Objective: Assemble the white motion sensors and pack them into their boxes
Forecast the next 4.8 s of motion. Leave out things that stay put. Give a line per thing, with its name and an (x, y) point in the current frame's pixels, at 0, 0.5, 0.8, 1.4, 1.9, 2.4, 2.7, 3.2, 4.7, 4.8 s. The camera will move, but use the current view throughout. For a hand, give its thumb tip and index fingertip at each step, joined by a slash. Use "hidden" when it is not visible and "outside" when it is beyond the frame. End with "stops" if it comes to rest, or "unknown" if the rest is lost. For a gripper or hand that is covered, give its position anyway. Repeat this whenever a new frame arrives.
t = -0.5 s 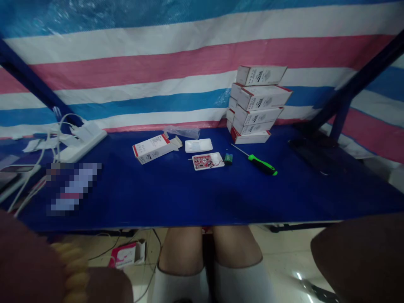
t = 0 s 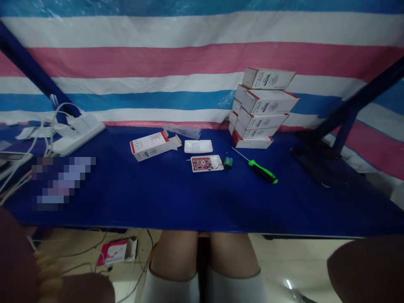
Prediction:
red circuit board: (201, 164) (201, 164) (201, 164) (201, 164) (202, 164) (204, 159) (203, 157) (208, 153) (214, 159) (213, 161)
white sensor housing base: (208, 163) (208, 163) (208, 163) (208, 163) (209, 163) (210, 158) (208, 154) (212, 147) (212, 158) (211, 161)
green battery pack: (229, 162) (229, 162) (229, 162) (229, 161) (228, 159) (232, 156) (229, 157) (228, 150) (234, 158) (232, 161)

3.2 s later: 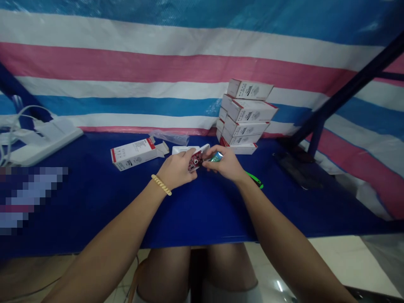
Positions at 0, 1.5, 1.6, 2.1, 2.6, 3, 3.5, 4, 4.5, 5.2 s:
red circuit board: (196, 161) (201, 167) (201, 169) (209, 166) (204, 163) (228, 151) (221, 150) (206, 152) (210, 167) (197, 167)
white sensor housing base: (199, 154) (201, 166) (199, 168) (194, 173) (194, 176) (194, 176) (194, 176) (194, 176) (194, 176) (197, 168)
green battery pack: (216, 157) (221, 166) (220, 169) (229, 164) (222, 164) (245, 153) (239, 154) (224, 157) (228, 165) (214, 162)
left hand: (193, 170)/(196, 150) (196, 177)/(198, 157) (195, 180)/(197, 161) (189, 186)/(190, 167) (190, 155)/(188, 164) (152, 136)/(156, 142) (161, 133)/(164, 132) (190, 150)/(191, 139) (189, 188)/(186, 172) (195, 177)/(196, 160)
right hand: (201, 164)/(208, 156) (205, 164)/(212, 163) (204, 165)/(211, 165) (213, 161)/(219, 160) (209, 159)/(214, 160) (233, 149)/(241, 149) (226, 148)/(234, 149) (212, 151)/(218, 153) (213, 162)/(218, 163) (200, 162)/(203, 164)

